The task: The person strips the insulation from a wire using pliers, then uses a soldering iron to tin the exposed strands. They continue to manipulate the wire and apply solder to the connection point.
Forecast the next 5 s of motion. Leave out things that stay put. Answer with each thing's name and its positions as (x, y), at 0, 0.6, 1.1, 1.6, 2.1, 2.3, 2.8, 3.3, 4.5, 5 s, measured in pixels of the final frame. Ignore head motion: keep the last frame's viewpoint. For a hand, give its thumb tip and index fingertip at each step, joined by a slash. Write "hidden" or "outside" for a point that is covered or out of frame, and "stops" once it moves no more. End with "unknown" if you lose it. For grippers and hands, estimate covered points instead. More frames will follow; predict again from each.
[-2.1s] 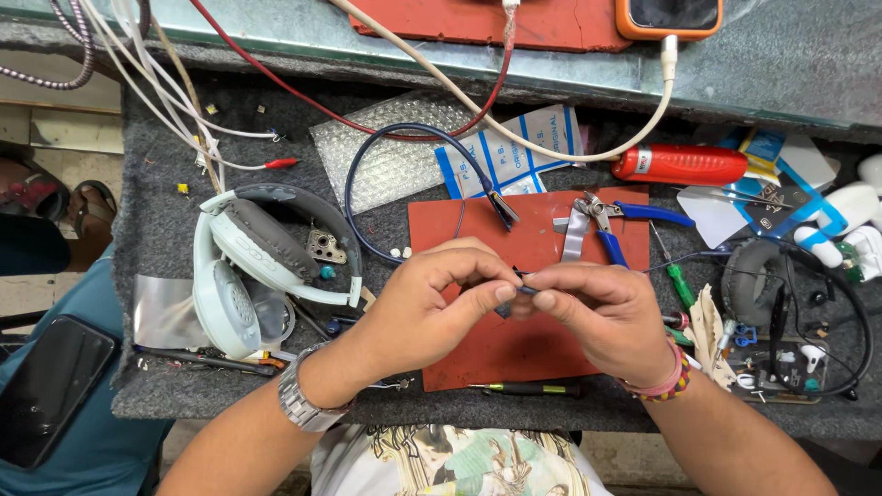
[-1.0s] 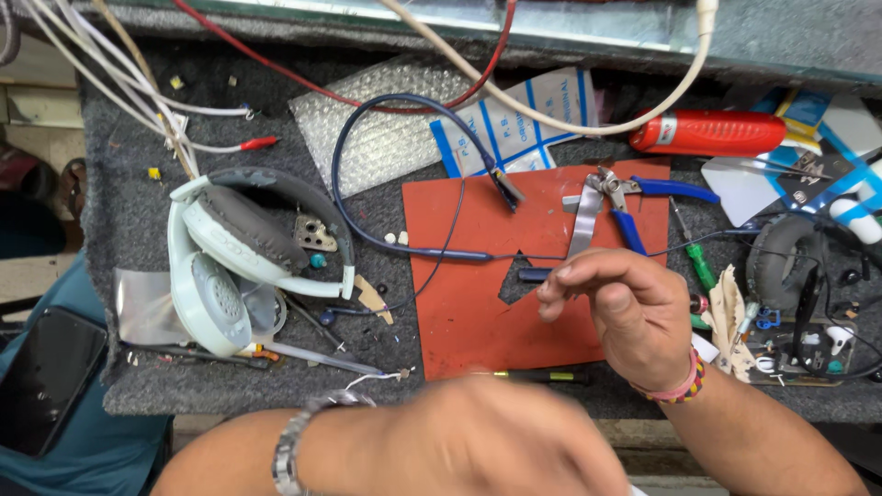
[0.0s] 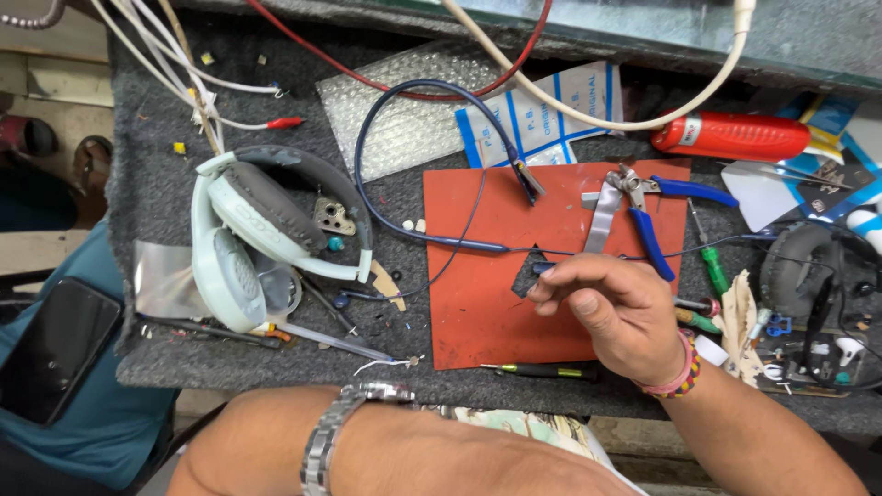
small dark blue earbud: hidden (586, 262) (565, 270) (583, 359) (569, 286) (551, 286) (565, 306) (572, 304) (496, 198) (519, 231)
silver precision screwdriver with pink cap: (689, 304) (689, 304) (689, 304) (689, 304) (689, 304) (689, 304) (689, 304) (689, 304) (638, 297) (658, 291)
left hand: outside (574, 276)/(597, 244) (550, 282)/(556, 264) (553, 306)/(573, 271) (549, 302)/(566, 279) (543, 299)/(560, 288) (549, 311)/(560, 308) (552, 315)/(564, 288) (477, 196)/(495, 190) (498, 227)/(517, 220)
right hand: (579, 300)/(550, 280) (598, 278)/(602, 261) (571, 286)/(576, 260) (600, 351)/(599, 330) (588, 299)/(590, 281) (589, 303)/(587, 281) (578, 320)/(576, 298) (584, 307)/(570, 301) (620, 309)/(626, 284) (624, 301)/(632, 267)

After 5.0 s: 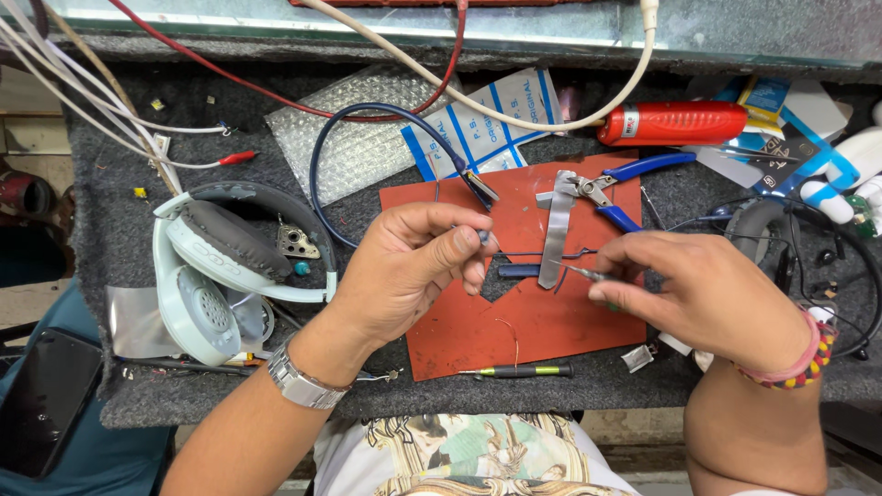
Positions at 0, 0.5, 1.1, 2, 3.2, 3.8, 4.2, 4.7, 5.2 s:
small dark blue earbud: (484, 237) (504, 259) (506, 262) (508, 278) (516, 278) (541, 288) (549, 298) (542, 293) (497, 239)
silver precision screwdriver with pink cap: (627, 281) (565, 284) (566, 285) (563, 297) (558, 292) (579, 272) (590, 281) (586, 299) (666, 302)
left hand: (463, 235)/(482, 226) (490, 255)/(503, 253) (493, 263)/(505, 259) (493, 280)/(502, 269) (503, 281)/(527, 274) (532, 310)/(543, 281) (532, 312)/(543, 293) (526, 301)/(540, 299) (481, 234)/(499, 235)
right hand: (599, 293)/(604, 259) (568, 295)/(576, 274) (561, 295)/(572, 276) (557, 301)/(555, 283) (560, 305)/(558, 275) (560, 290)/(553, 285) (550, 308)/(555, 285) (547, 305)/(560, 292) (638, 347)/(617, 334)

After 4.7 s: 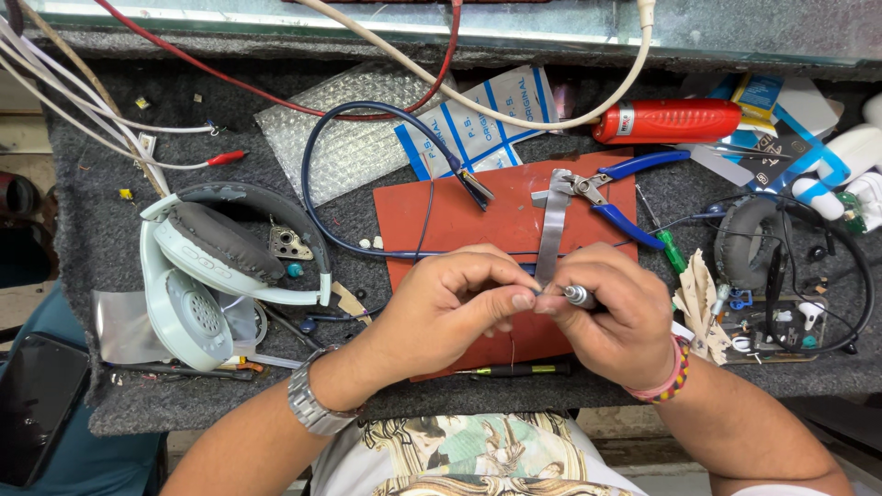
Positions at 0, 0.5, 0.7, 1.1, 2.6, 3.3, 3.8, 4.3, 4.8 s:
small dark blue earbud: (537, 292) (492, 239) (491, 250) (491, 249) hidden (504, 233) (508, 240) (509, 241) (511, 251)
silver precision screwdriver with pink cap: (582, 298) (661, 300) (565, 288) (564, 274) (560, 236) (585, 265) (585, 268) (583, 269) (583, 276)
left hand: (522, 300)/(535, 298) (476, 234)/(494, 234) (478, 252)/(496, 245) (479, 251)/(491, 248) unknown
right hand: (542, 303)/(555, 291) (634, 346)/(613, 333) (574, 303)/(555, 267) (565, 285)/(576, 261) (553, 242)/(555, 219) (585, 275)/(603, 257) (586, 274)/(604, 258) (588, 275)/(603, 259) (583, 284)/(597, 275)

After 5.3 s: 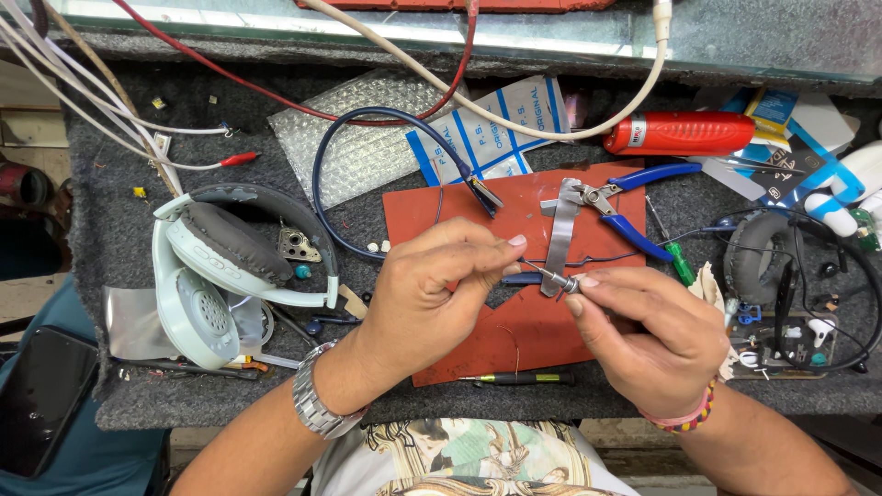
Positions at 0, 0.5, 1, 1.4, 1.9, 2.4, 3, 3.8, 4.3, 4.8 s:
small dark blue earbud: (518, 263) (517, 267) (516, 272) hidden hidden hidden (535, 320) (500, 284) (527, 306) (522, 293)
silver precision screwdriver with pink cap: (576, 287) (578, 278) (561, 293) hidden hidden hidden (571, 348) (594, 315) (591, 327) (593, 320)
left hand: (501, 266)/(523, 247) (499, 268)/(523, 249) (525, 296)/(553, 240) (533, 340)/(562, 340) (536, 325)/(561, 334) (543, 359)/(564, 359) (545, 340)/(575, 291) (517, 306)/(519, 283) (533, 330)/(523, 306) (528, 309)/(536, 277)
right hand: (575, 296)/(590, 281) (576, 292)/(584, 276) (582, 303)/(576, 281) (566, 345)/(560, 323) (563, 336)/(567, 308) (565, 330)/(539, 340) (588, 322)/(555, 346) (580, 327)/(606, 313) (586, 334)/(605, 305) (587, 325)/(608, 300)

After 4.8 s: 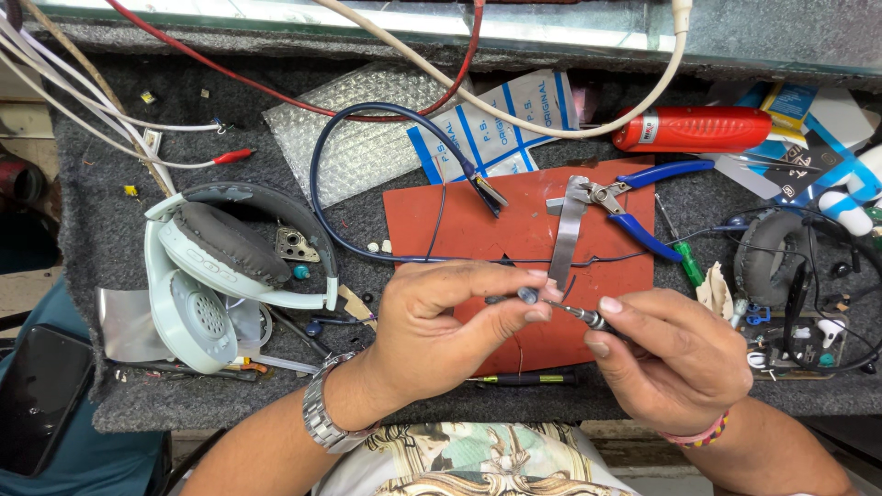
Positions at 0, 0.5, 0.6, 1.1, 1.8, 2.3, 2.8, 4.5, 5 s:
small dark blue earbud: (526, 295) (530, 290) (530, 288) (499, 288) (494, 281) (494, 291) (480, 267) (445, 219) (445, 219)
silver precision screwdriver with pink cap: (598, 321) (594, 321) (594, 319) (553, 321) (555, 314) (554, 314) (576, 297) (585, 221) (587, 227)
left hand: (533, 311)/(541, 279) (531, 307)/(550, 277) (526, 302)/(545, 273) (489, 301)/(498, 272) (483, 296)/(492, 259) (492, 295)/(495, 266) (482, 282)/(498, 265) outside unknown
right hand: (592, 326)/(614, 301) (587, 327)/(610, 304) (585, 326)/(608, 303) (552, 328)/(561, 311) (548, 322)/(549, 295) (556, 321)/(545, 298) (579, 303)/(572, 277) (577, 227)/(589, 199) (574, 228)/(586, 205)

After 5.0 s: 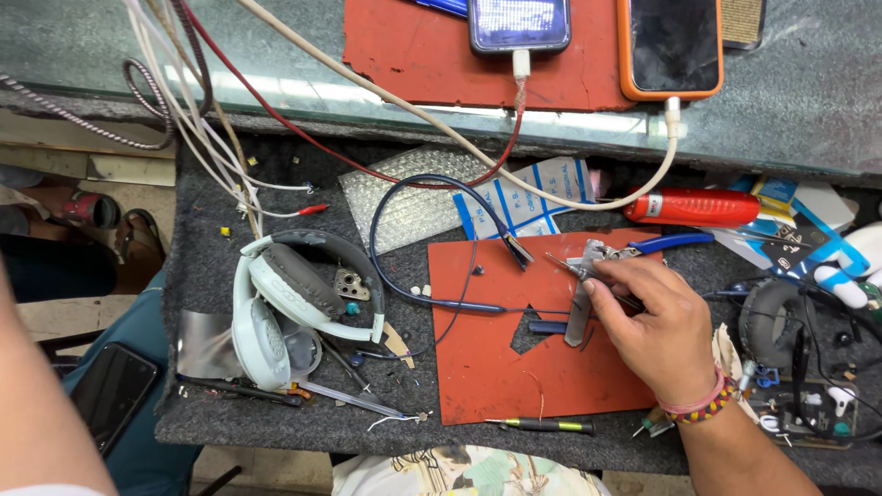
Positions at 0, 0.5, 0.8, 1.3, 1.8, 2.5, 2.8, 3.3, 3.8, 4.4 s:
small dark blue earbud: (478, 270) (478, 270) (478, 270) (493, 293) (509, 317) (523, 353) (497, 369) (516, 352) (521, 360) (524, 365)
black soldering iron with braided cord: hidden hidden (548, 384) (620, 345) (705, 343) (654, 402) (655, 416) (643, 442) (641, 422) (639, 416)
right hand: (592, 286)/(602, 266) (568, 348)/(580, 334) (531, 398)/(566, 398) (571, 358)/(613, 344) (710, 392)/(694, 331) (622, 403)/(647, 396) (613, 419)/(646, 421) (607, 433)/(637, 438) (615, 425)/(642, 411) (613, 424)/(634, 406)

